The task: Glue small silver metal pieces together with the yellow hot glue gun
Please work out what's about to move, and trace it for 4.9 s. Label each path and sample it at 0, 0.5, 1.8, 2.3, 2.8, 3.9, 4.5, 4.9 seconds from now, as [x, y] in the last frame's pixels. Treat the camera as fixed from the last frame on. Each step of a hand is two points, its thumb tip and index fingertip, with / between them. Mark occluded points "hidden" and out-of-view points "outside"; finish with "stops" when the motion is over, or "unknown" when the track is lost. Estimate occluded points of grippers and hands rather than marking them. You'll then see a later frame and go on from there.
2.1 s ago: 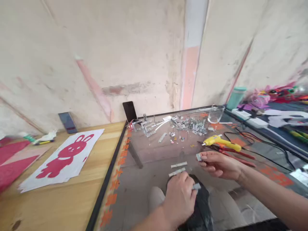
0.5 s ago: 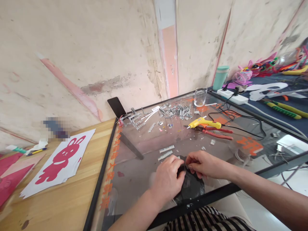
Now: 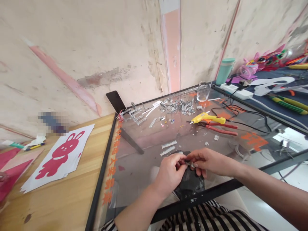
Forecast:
small silver metal strip: [188, 163] [188, 163] [189, 167] [187, 162] hidden [182, 164] [181, 164] [180, 162]
small silver metal piece: [193, 165] [192, 163] [193, 158] [193, 162] [189, 165] [186, 164] stops
left hand: [184, 165]/[189, 161] [186, 164]/[189, 166] [185, 166]/[188, 164] [185, 162]/[188, 168] [182, 164]/[178, 171] [182, 167]/[182, 167] [183, 169]/[180, 166] [181, 169]/[180, 162]
right hand: [193, 166]/[184, 165] [199, 162]/[190, 163] [197, 156]/[193, 157] [196, 163]/[192, 163] [190, 167]/[191, 165] [192, 164]/[188, 165] stops

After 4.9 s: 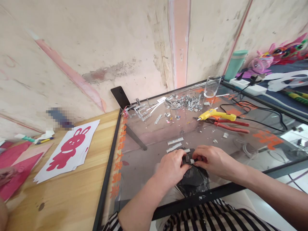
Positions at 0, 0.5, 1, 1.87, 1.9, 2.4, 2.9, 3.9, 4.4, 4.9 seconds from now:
small silver metal piece: [192, 161] [191, 159] [191, 159] [194, 143] [192, 138] hidden hidden hidden hidden hidden
right hand: [198, 161]/[195, 162] [198, 158]/[193, 160] [198, 159]/[195, 160] [199, 142]/[196, 143] [198, 137]/[195, 138] [181, 110]/[181, 107] [173, 108]/[172, 105] [173, 108]/[174, 105] [179, 104]/[179, 102] [169, 111]/[169, 108]

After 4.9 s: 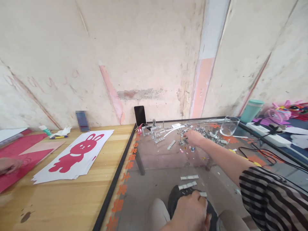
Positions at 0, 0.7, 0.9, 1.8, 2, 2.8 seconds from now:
small silver metal piece: hidden hidden hidden [191, 140] [190, 141] [206, 156]
left hand: [210, 220]/[205, 207] [209, 221]/[206, 208] [210, 221]/[206, 208] [203, 207]/[205, 209] [204, 210]/[208, 200] [185, 146]/[186, 145]
right hand: [184, 139]/[184, 136] [184, 139]/[182, 135] [179, 140]/[178, 137] [191, 141]/[188, 140] [191, 142]/[188, 142] [216, 158]/[216, 164]

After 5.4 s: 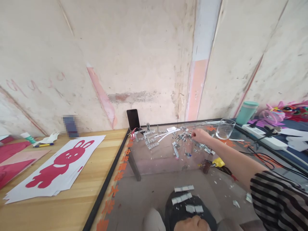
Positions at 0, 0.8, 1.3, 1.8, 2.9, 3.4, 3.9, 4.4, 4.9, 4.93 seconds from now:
small silver metal strip: hidden [205, 127] hidden hidden hidden outside outside outside stops
right hand: [190, 136]/[190, 134] [203, 128]/[201, 128] [207, 120]/[205, 120] [222, 177]/[231, 184] [212, 186]/[203, 182] outside outside/[216, 226] outside/[211, 229] outside/[213, 226] outside/[213, 226]

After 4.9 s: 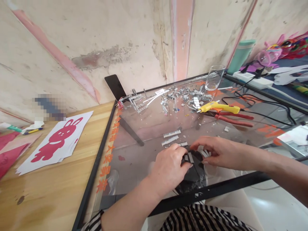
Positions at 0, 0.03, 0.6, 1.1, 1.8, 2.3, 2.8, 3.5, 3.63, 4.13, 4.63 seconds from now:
small silver metal strip: [186, 158] [186, 158] [192, 157] [200, 157] [189, 147] [196, 159] [202, 156] [191, 158] [191, 157] [189, 155] [188, 155]
left hand: [189, 163]/[188, 157] [190, 163]/[188, 157] [199, 162]/[198, 153] [197, 162]/[203, 156] [187, 148]/[192, 147] [192, 156]/[195, 159] [201, 157]/[202, 158] [190, 163]/[190, 156] [190, 163]/[190, 156] [190, 161]/[190, 155] [189, 160]/[189, 155]
right hand: [207, 160]/[192, 152] [208, 160]/[192, 152] [203, 160]/[190, 140] [203, 164]/[188, 140] [207, 147]/[192, 138] [209, 151]/[200, 149] [203, 160]/[198, 156] [200, 161]/[195, 153] [201, 158]/[196, 154] [200, 155]/[191, 154] [198, 155]/[188, 153]

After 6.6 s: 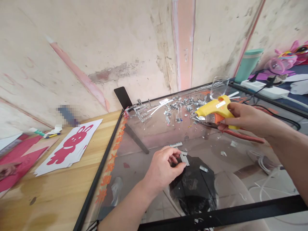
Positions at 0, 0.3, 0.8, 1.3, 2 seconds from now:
yellow hot glue gun: [218, 109] [215, 113] [211, 127] [207, 130] [208, 129]
small silver metal strip: [183, 158] [178, 149] [173, 145] stops
left hand: [182, 164]/[182, 156] [182, 156]/[176, 146] [175, 151]/[172, 139] [177, 153]/[172, 142] [179, 153]/[173, 142]
right hand: [218, 122]/[220, 115] [218, 125]/[215, 127] [215, 139]/[208, 140] [210, 141]/[209, 146] [210, 139]/[212, 146]

